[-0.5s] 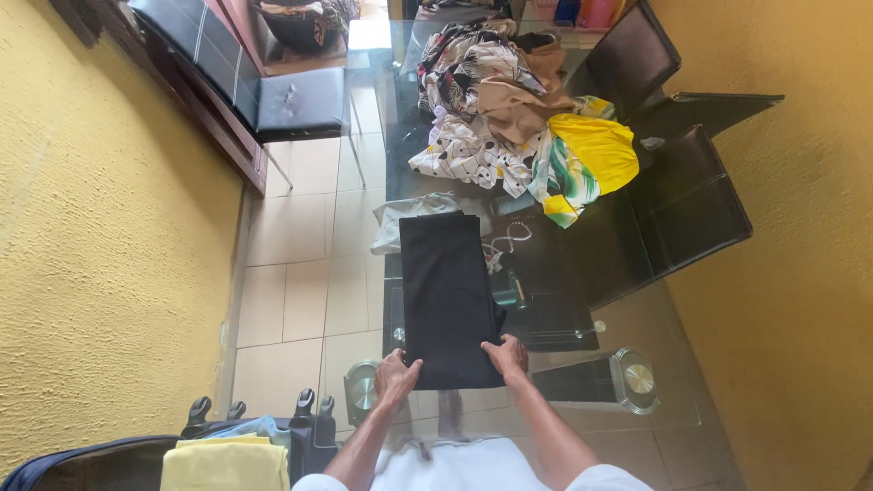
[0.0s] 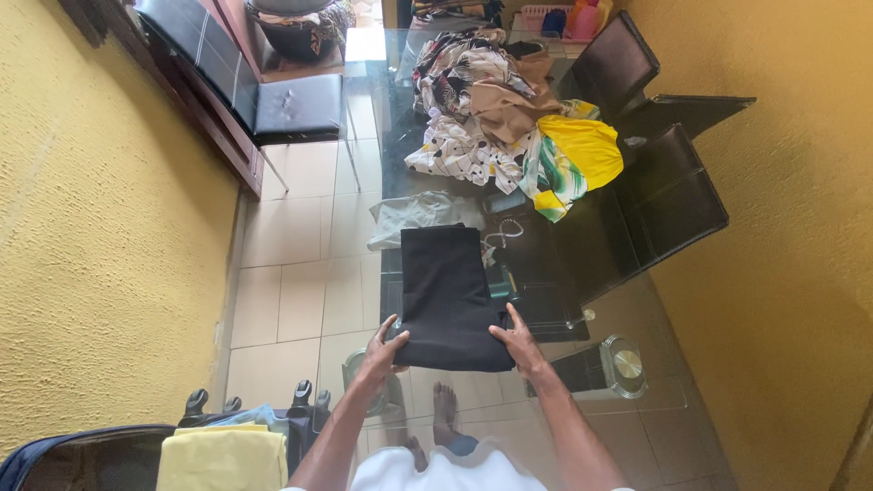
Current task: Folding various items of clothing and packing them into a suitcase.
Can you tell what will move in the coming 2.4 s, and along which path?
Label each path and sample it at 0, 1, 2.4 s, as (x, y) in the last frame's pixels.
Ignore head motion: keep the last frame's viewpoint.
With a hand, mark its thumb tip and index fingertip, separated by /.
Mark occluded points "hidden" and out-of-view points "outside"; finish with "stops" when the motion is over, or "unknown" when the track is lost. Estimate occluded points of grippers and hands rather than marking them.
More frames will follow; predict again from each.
black folded trousers: (449, 300) (454, 250) (450, 244)
left hand: (408, 334)/(395, 317) (416, 227)/(406, 241) (448, 246)/(439, 216)
right hand: (494, 328)/(513, 306) (494, 228)/(497, 242) (454, 243)/(462, 215)

